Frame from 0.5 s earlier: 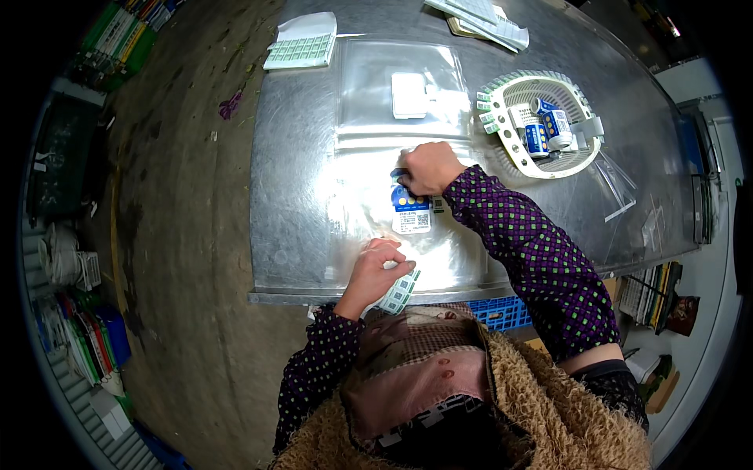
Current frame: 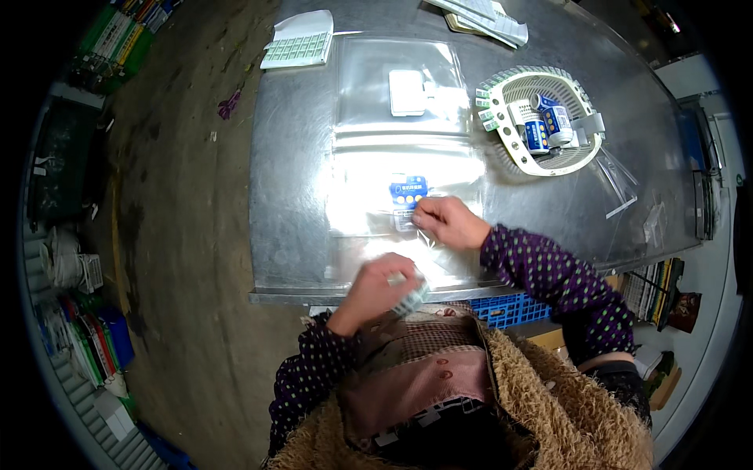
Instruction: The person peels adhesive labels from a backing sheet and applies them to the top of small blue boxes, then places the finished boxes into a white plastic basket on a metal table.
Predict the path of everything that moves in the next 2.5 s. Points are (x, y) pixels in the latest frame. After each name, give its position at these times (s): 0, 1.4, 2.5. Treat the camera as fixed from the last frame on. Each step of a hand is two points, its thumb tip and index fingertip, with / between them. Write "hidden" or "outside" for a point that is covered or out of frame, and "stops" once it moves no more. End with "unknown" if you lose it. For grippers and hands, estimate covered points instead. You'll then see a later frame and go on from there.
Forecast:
strip of green labels on backing paper: (409, 295) (408, 284) (411, 278)
clear plastic bag with blue and white label: (407, 211) (412, 91) (412, 91)
small green QR sticker: hidden (429, 252) (443, 200)
left hand: (420, 286)/(415, 283) (414, 264)/(409, 267) (409, 254)/(407, 262)
right hand: (421, 196)/(426, 202) (435, 246)/(438, 245) (430, 245)/(432, 237)

